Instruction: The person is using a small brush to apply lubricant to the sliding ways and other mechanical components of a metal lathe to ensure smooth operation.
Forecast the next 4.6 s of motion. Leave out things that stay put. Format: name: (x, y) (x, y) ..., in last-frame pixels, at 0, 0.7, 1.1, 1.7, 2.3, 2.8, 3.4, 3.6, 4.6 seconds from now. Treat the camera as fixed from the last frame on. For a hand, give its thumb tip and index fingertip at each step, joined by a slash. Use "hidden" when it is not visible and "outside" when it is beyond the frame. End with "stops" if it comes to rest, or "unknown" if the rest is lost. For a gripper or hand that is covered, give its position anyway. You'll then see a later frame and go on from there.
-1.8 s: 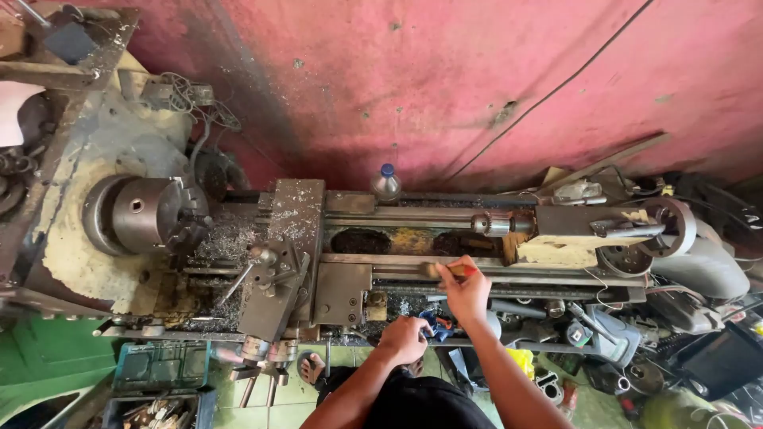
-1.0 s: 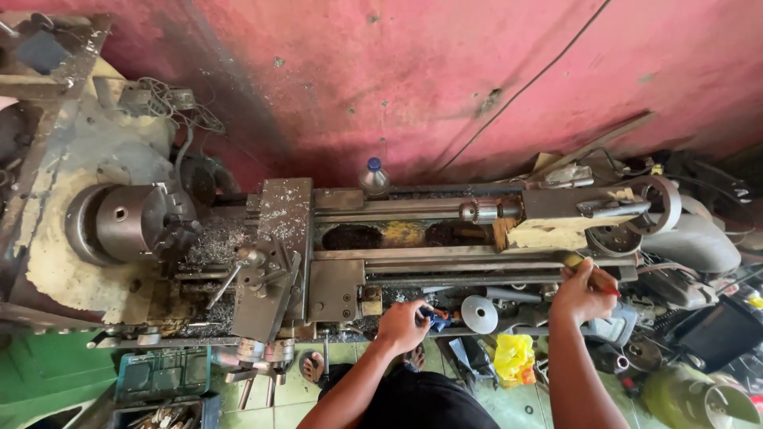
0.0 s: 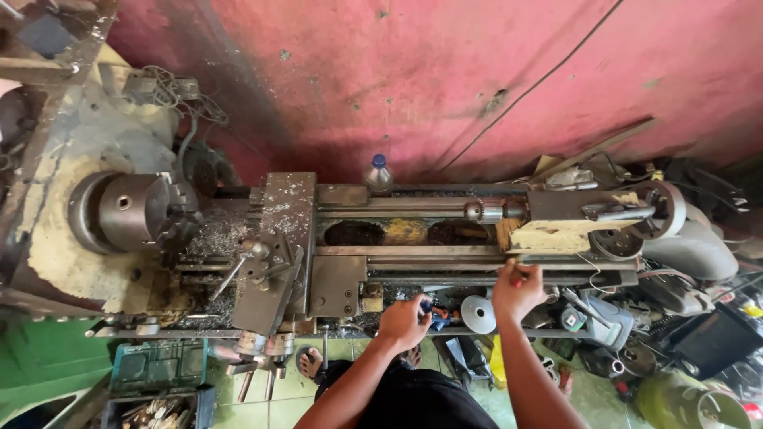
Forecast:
small red-handled brush: (515, 274) (574, 305) (534, 273) (506, 278) (469, 272) (470, 268) (455, 262) (481, 258) (436, 263)
left hand: (432, 318)/(432, 307) (494, 284)/(502, 254) (468, 277)/(465, 280) (415, 321)/(411, 323) (395, 325)/(401, 308) (413, 299)/(412, 270) (379, 287)/(381, 270) (373, 295)/(367, 258) (370, 295)/(365, 259)
right hand: (507, 263)/(511, 271) (573, 289)/(579, 302) (528, 265)/(537, 274) (499, 268)/(501, 276) (463, 274)/(465, 275) (465, 273)/(465, 270) (444, 264)/(448, 264) (465, 255)/(468, 256) (430, 262)/(436, 264)

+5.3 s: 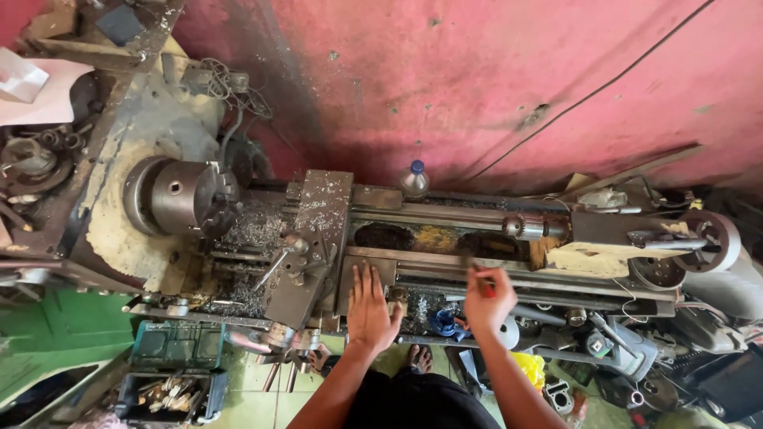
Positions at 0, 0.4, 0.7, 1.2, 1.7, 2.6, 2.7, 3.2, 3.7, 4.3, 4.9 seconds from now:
small red-handled brush: (479, 275) (464, 275) (482, 274) (475, 274) (461, 274) (472, 261) (459, 260) (455, 248) (453, 261) (504, 251) (473, 243)
left hand: (406, 302)/(376, 266) (404, 307)/(411, 282) (394, 288)/(393, 277) (409, 331)/(406, 295) (410, 327)/(402, 290) (413, 302)/(411, 272) (418, 303)/(418, 268) (407, 294)/(403, 263) (420, 282)/(419, 259) (409, 297)/(412, 270) (401, 305)/(403, 291)
right hand: (475, 274)/(477, 274) (463, 277)/(465, 275) (473, 280)/(476, 282) (470, 273)/(471, 278) (460, 278)/(458, 279) (466, 262)/(473, 263) (450, 265)/(457, 265) (445, 247)/(452, 247) (445, 261)/(457, 258) (495, 246)/(506, 249) (469, 236)/(476, 242)

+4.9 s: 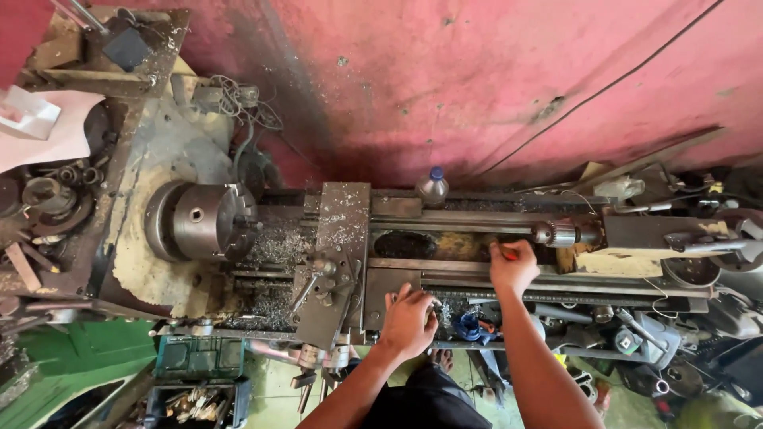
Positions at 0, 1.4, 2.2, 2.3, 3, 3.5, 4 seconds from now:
small red-handled brush: (501, 250) (492, 246) (480, 251) (485, 253) (529, 256) stops
left hand: (434, 319)/(435, 304) (439, 323)/(438, 313) (423, 336)/(427, 321) (423, 335)/(424, 323) (433, 341)/(435, 328) (428, 340)/(430, 319) (429, 339)/(432, 320)
right hand: (496, 243)/(504, 249) (484, 240)/(496, 246) (483, 258)/(484, 247) (492, 257)/(493, 251) (532, 270)/(531, 254) (527, 270)/(523, 266) (537, 269)/(526, 261)

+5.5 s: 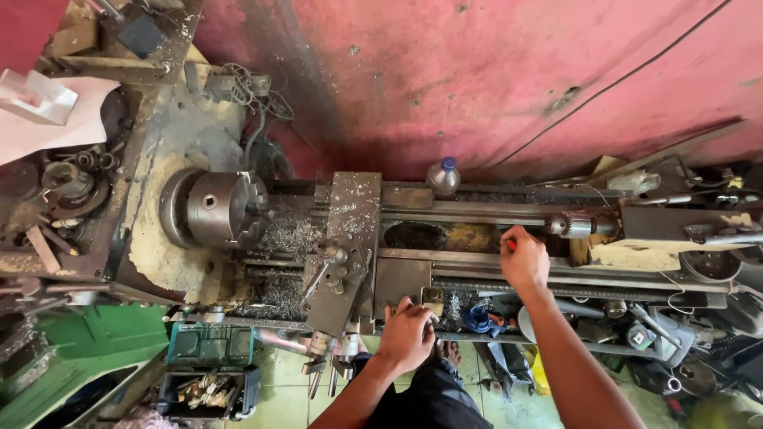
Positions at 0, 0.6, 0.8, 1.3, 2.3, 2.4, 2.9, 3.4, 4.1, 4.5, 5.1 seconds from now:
small red-handled brush: (510, 244) (507, 246) (478, 240) (511, 262) (475, 240) (489, 245) (438, 235) (459, 241) (499, 247) (505, 254) (513, 250)
left hand: (432, 334)/(434, 319) (431, 330)/(434, 316) (434, 283)/(434, 263) (436, 237)/(405, 227) (432, 243)/(407, 236) (437, 240)/(412, 231) (425, 251)/(416, 239) (431, 290)/(422, 272) (436, 306)/(423, 274) (433, 302)/(423, 279) (428, 294)/(423, 287)
right hand: (508, 248)/(503, 243) (506, 248)/(502, 242) (466, 241)/(468, 238) (510, 265)/(510, 265) (465, 236)/(470, 235) (481, 241)/(484, 240) (435, 235)/(442, 237) (458, 234)/(464, 240) (500, 242)/(501, 248) (504, 249)/(506, 254) (518, 247)/(517, 250)

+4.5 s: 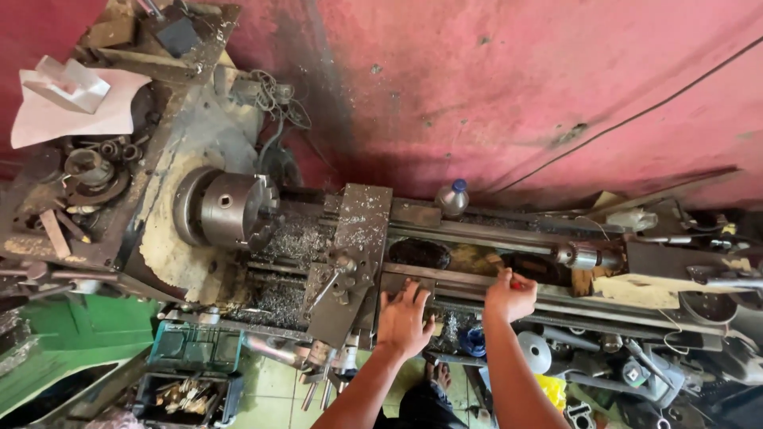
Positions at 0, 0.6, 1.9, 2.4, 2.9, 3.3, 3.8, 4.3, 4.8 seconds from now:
small red-handled brush: (509, 278) (517, 275) (484, 265) (431, 250) (428, 251) (436, 257) (435, 253) (424, 251) (422, 249)
right hand: (509, 273)/(511, 278) (522, 272)/(522, 274) (487, 268)/(487, 262) (432, 249)/(440, 250) (428, 248)/(433, 250) (440, 261)/(439, 257) (440, 253)/(442, 255) (422, 258)/(421, 253) (423, 250)/(426, 247)

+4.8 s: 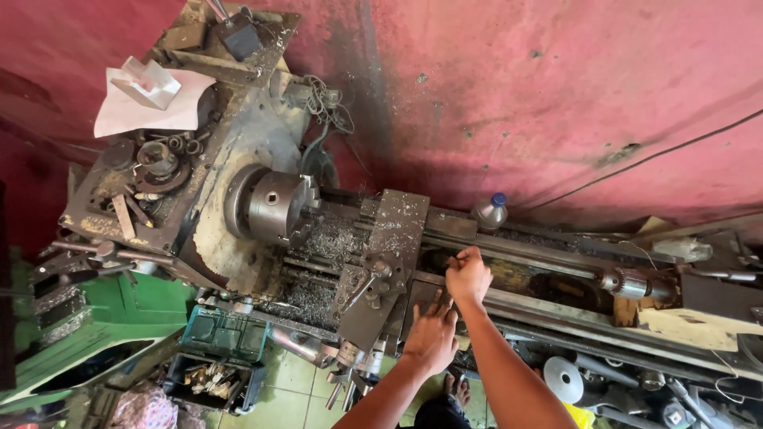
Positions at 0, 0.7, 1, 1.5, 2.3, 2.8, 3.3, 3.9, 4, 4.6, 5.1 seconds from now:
small red-handled brush: (455, 261) (453, 262) (460, 259) (447, 261) (448, 263) (453, 263) (451, 265) (453, 263) (438, 261) (451, 270) (445, 260)
right hand: (456, 262)/(460, 259) (446, 257)/(454, 257) (461, 259)/(464, 258) (446, 258)/(451, 260) (442, 263)/(447, 259) (462, 273)/(459, 285) (457, 274)/(456, 282) (455, 270)/(460, 280) (440, 261)/(443, 274) (453, 275)/(456, 283) (446, 258)/(452, 273)

